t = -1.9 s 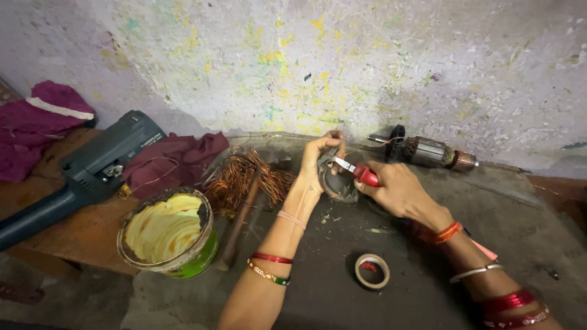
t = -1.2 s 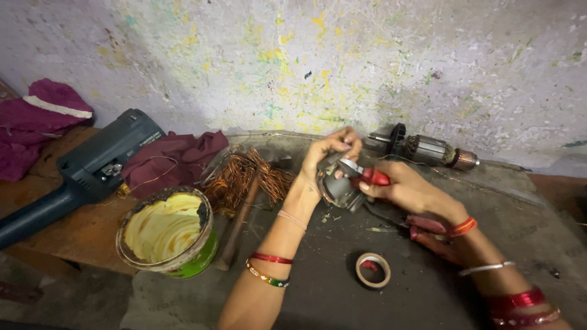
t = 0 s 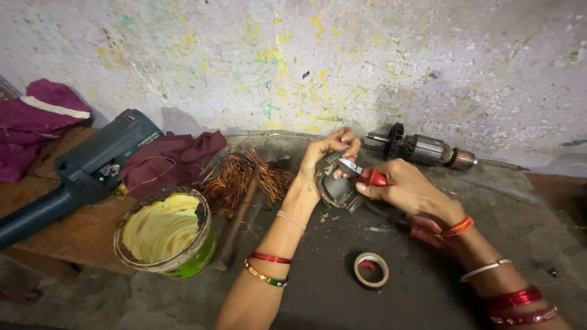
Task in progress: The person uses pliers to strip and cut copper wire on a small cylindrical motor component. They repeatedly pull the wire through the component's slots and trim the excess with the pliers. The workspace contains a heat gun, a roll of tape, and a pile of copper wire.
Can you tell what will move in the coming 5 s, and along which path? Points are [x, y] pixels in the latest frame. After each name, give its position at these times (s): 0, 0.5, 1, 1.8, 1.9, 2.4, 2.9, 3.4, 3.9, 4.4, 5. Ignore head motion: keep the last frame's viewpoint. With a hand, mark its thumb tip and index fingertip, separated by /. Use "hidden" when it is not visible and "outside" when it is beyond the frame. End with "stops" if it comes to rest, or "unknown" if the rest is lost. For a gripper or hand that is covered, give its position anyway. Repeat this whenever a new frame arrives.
curved metal motor stator piece: [336, 183] [340, 173] [348, 157] [347, 166] [344, 164] [345, 156] [346, 155] [347, 157] [345, 160] [346, 160] [335, 159]
red-handled cutting pliers: [373, 178] [375, 173] [383, 169] [388, 174] [386, 172] [380, 158] [375, 152] [374, 155] [376, 158] [380, 167] [376, 162]
left hand: [341, 146]/[341, 142] [336, 127]/[346, 128] [346, 126]/[358, 126] [344, 128]/[366, 144] [342, 126]/[363, 140] [331, 123]/[353, 132] [329, 126]/[334, 124] [331, 125]/[352, 131] [335, 124]/[352, 133] [334, 122]/[342, 124] [334, 122]/[334, 130]
right hand: [359, 189]/[377, 190] [361, 181]/[371, 185] [371, 171]/[375, 182] [376, 179]/[372, 188] [374, 182]/[372, 183] [378, 170]/[380, 164] [379, 166]/[382, 140] [372, 167]/[381, 144] [369, 169]/[379, 162] [366, 170]/[374, 186] [370, 174]/[378, 163]

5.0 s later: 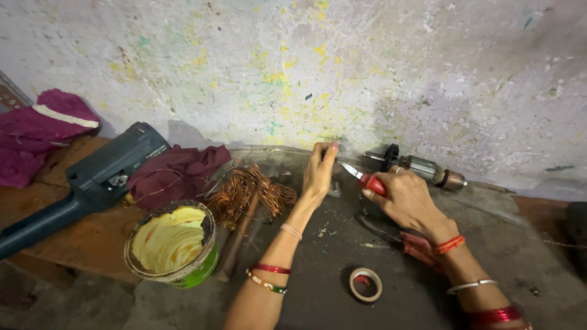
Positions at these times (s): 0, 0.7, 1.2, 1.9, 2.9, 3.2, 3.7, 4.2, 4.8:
red-handled cutting pliers: [373, 184] [369, 204] [402, 219] stops
long copper wire strand: hidden hidden [402, 177] [382, 159] [365, 145] [377, 110] [360, 158] [379, 107] [386, 104]
left hand: [334, 144]/[333, 150] [350, 156]/[336, 154] [340, 156]/[341, 159] [335, 158]/[340, 162] [325, 151]/[324, 156] [318, 150]/[320, 152] [326, 157]/[327, 159] [329, 157]/[334, 161] [332, 155]/[333, 160]
right hand: [367, 194]/[374, 184] [357, 185]/[359, 164] [363, 173]/[355, 173] [357, 181]/[352, 199] [358, 177]/[354, 196] [335, 200]/[333, 180] [340, 193]/[337, 187] [347, 183]/[337, 184] [346, 176]/[338, 191]

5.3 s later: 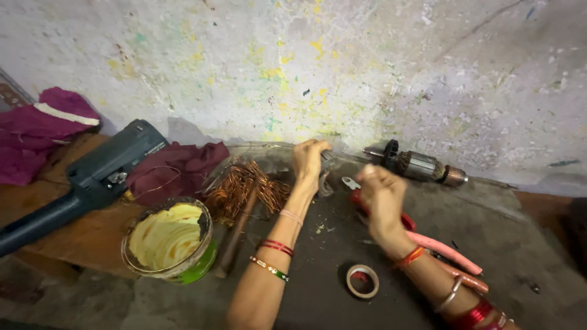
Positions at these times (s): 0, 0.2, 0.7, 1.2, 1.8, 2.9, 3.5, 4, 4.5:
curved metal motor stator piece: [325, 174] [324, 171] [310, 178] [322, 177] [328, 173] [364, 170] [368, 174] stops
long copper wire strand: [385, 124] [396, 92] [417, 97] [420, 95] [432, 93] [437, 212] [358, 152] [359, 149] [370, 148]
left hand: [327, 147]/[326, 152] [322, 142]/[325, 144] [313, 147]/[312, 156] [315, 146]/[316, 155] [318, 146]/[335, 150] [359, 196]/[361, 148] [351, 157]/[348, 145] [347, 147]/[348, 143] [352, 150]/[348, 149]
right hand: [368, 168]/[361, 180] [386, 154]/[378, 168] [405, 152]/[396, 163] [370, 169]/[372, 154] [338, 199]/[342, 181] [364, 166]/[373, 160] [372, 162]/[377, 162] [383, 163]/[396, 148] [400, 154]/[397, 145]

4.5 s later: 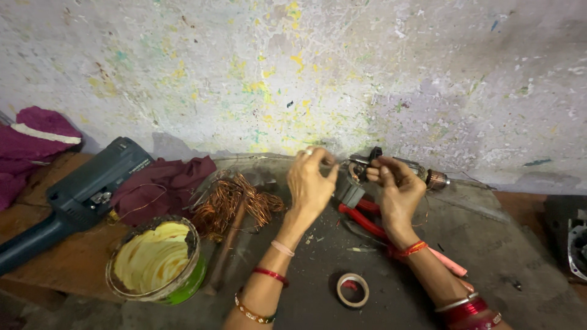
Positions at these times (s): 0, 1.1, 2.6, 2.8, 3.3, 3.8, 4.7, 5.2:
curved metal motor stator piece: [350, 188] [355, 189] [329, 178] [325, 180] [323, 191] stops
long copper wire strand: [353, 161] [365, 164] [352, 164] [356, 165] [352, 167] [363, 167] [374, 168] [367, 164]
left hand: [336, 164]/[332, 163] [364, 205]/[356, 181] [339, 165]/[327, 164] [329, 155]/[326, 166] [323, 155]/[322, 165] [327, 156]/[332, 163] [328, 160]/[330, 170] [327, 162]/[329, 172]
right hand: [382, 166]/[379, 157] [380, 173]/[376, 165] [361, 171]/[350, 174] [360, 171]/[349, 177] [355, 173]/[345, 171] [354, 175]/[345, 173] [360, 174]/[346, 173] [359, 175]/[349, 180]

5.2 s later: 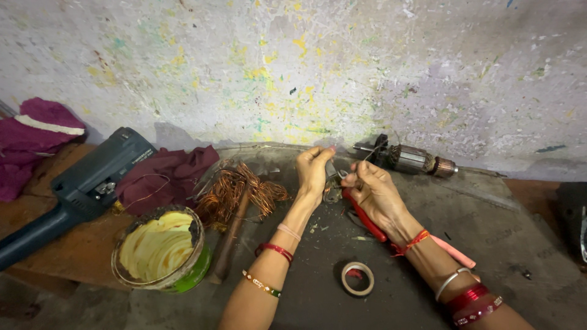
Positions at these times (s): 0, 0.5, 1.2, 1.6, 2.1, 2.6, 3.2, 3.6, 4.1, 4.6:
curved metal motor stator piece: [331, 181] [331, 180] [312, 172] [311, 177] [311, 178] [321, 168] [334, 176] [336, 180] [337, 184] [336, 187]
long copper wire strand: [372, 151] [359, 152] [362, 153] [375, 148] [376, 152] [374, 156] [376, 149] [373, 148] [386, 153] [377, 155]
left hand: [331, 150]/[333, 160] [329, 149]/[333, 156] [306, 144]/[303, 148] [298, 143]/[297, 151] [295, 146]/[294, 156] [302, 140]/[312, 146] [339, 153]/[329, 147] [341, 154]/[339, 146] [341, 161]/[343, 153] [336, 165]/[340, 155]
right hand: [363, 163]/[354, 168] [353, 174]/[350, 180] [352, 186]/[360, 192] [370, 159]/[364, 174] [339, 195]/[336, 176] [335, 190]/[338, 173] [345, 176]/[350, 166] [350, 168]/[344, 177] [354, 167]/[348, 159] [355, 165]/[343, 161]

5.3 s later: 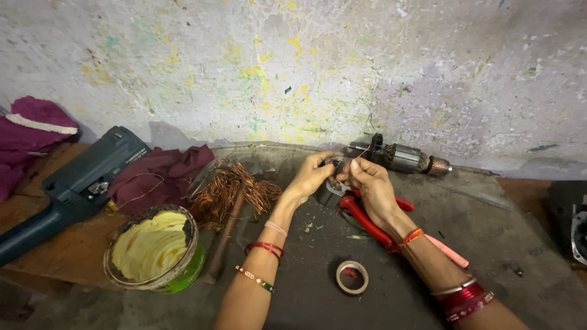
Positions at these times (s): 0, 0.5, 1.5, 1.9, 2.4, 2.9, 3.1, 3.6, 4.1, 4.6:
long copper wire strand: [369, 147] [369, 147] [355, 144] [354, 137] [367, 151] [363, 152] [364, 155] [363, 153] [364, 155] [359, 152]
left hand: [333, 169]/[342, 157] [326, 165]/[337, 151] [329, 161]/[336, 154] [325, 154]/[338, 152] [326, 155]/[337, 152] [325, 152]/[326, 134] [324, 157]/[329, 139] [320, 166]/[331, 152] stops
right hand: [354, 161]/[345, 172] [354, 165]/[347, 174] [341, 180]/[336, 179] [343, 178]/[337, 178] [346, 193]/[337, 184] [343, 187]/[336, 182] [329, 203]/[335, 182] [331, 202]/[337, 180] [336, 193]/[337, 182] [340, 180]/[337, 183]

